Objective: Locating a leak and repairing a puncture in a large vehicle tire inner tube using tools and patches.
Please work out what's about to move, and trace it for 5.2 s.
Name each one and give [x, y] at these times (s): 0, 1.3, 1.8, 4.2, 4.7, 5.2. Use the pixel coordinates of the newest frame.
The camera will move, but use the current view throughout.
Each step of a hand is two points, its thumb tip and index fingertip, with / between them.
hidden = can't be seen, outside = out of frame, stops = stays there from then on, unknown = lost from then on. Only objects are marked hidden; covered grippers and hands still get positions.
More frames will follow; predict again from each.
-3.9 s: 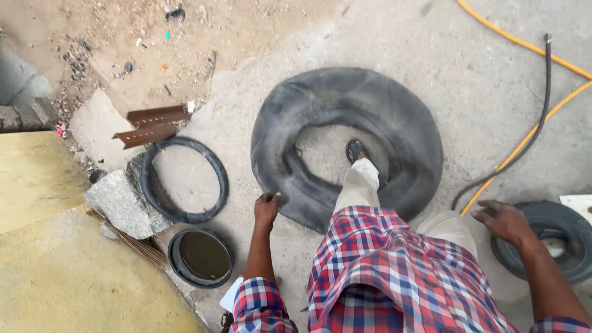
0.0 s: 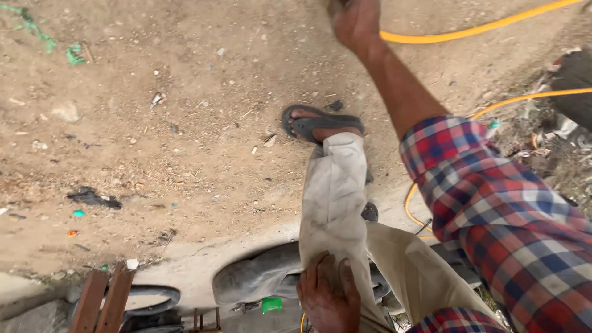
orange air hose with metal inflator nozzle: [462, 33] outside [543, 295] hidden hidden outside
left hand: [348, 265]/[333, 258] outside outside outside outside outside
right hand: [313, 13]/outside outside outside unknown

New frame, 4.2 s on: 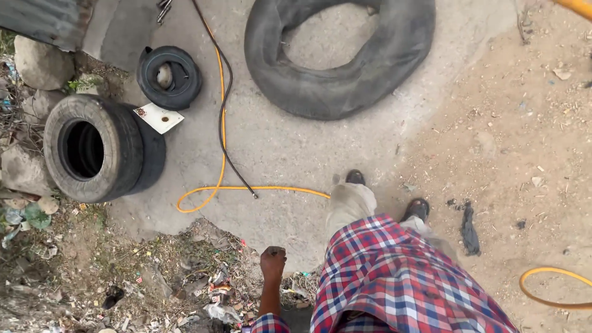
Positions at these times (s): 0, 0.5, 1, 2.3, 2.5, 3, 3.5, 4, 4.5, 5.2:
large black rubber inner tube: [338, 91] [338, 91] [338, 91] [338, 91] [338, 91] [338, 91] [338, 91] [302, 6] [293, 5] [287, 5]
left hand: [283, 248]/[283, 250] [256, 186]/[255, 187] [293, 102]/[292, 103] outside outside outside [318, 33]/[326, 32] [315, 22]/[313, 23] [300, 30]/[302, 31] [302, 30]/[302, 32]

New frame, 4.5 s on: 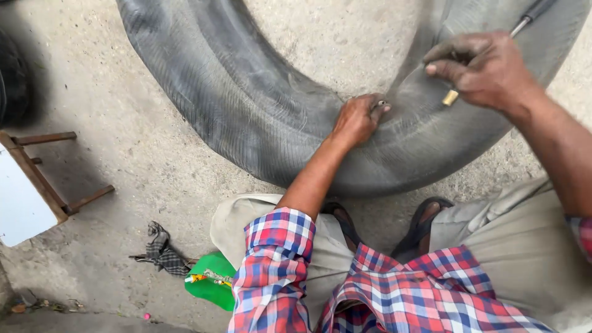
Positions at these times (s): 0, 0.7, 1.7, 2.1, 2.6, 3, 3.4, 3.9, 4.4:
large black rubber inner tube: [342, 134] [314, 143] [307, 143] [304, 145] [301, 146] [305, 143] [303, 143] [303, 142] [308, 140]
left hand: [388, 108]/[386, 101] [392, 104]/[391, 101] [389, 94]/[391, 82] [389, 95]/[391, 83] [388, 93]/[390, 84] [386, 93]/[387, 81] stops
right hand: [430, 77]/[430, 70] [384, 101]/[387, 99] [392, 77]/[391, 80] [385, 83]/[382, 82] [391, 89]/[368, 74] [382, 98]/[384, 79] [390, 87]/[383, 80] [379, 94]/[409, 85] [381, 83]/[401, 77]

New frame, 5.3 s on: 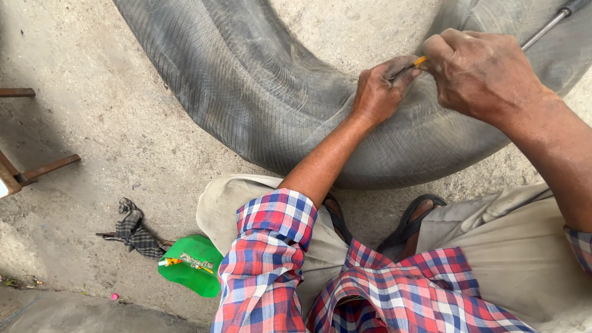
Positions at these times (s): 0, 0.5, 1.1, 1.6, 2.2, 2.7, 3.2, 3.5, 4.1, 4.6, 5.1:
large black rubber inner tube: [333, 116] [331, 116] [336, 120] [343, 120] stops
small orange-handled valve tool: [420, 62] [420, 65] [419, 69] hidden hidden [441, 61] hidden hidden hidden hidden hidden
left hand: [418, 74]/[418, 61] [418, 74]/[419, 62] [419, 76]/[417, 60] [426, 75]/[425, 67] [429, 74]/[427, 68] [428, 72]/[426, 64] [427, 75]/[423, 69] [422, 76]/[420, 66] [427, 77]/[422, 75] [424, 77]/[422, 69] [428, 80]/[424, 74]
right hand: [429, 59]/[444, 55] [423, 63]/[447, 56] [426, 71]/[455, 65] [428, 71]/[457, 61] [425, 75]/[453, 68] [422, 76]/[438, 58] [428, 66]/[450, 64] [429, 71]/[449, 67] [429, 70]/[441, 64] [418, 90]/[429, 65] [434, 75]/[436, 66]

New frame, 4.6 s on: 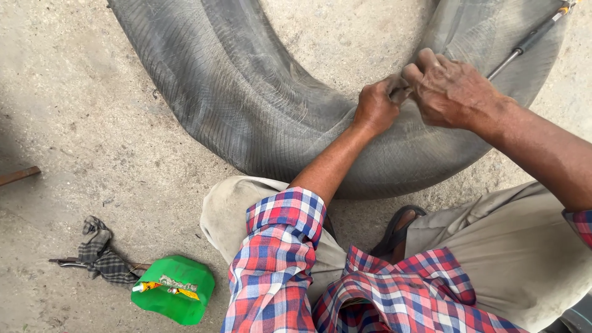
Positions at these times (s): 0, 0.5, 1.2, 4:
large black rubber inner tube: [338, 130] [338, 129] [337, 130] [342, 151]
left hand: [408, 93]/[406, 86] [412, 96]/[407, 90] [412, 96]/[407, 92] [372, 112]/[367, 110]
right hand: [408, 101]/[417, 80] [420, 89]/[421, 82] [419, 90]/[427, 88] unknown

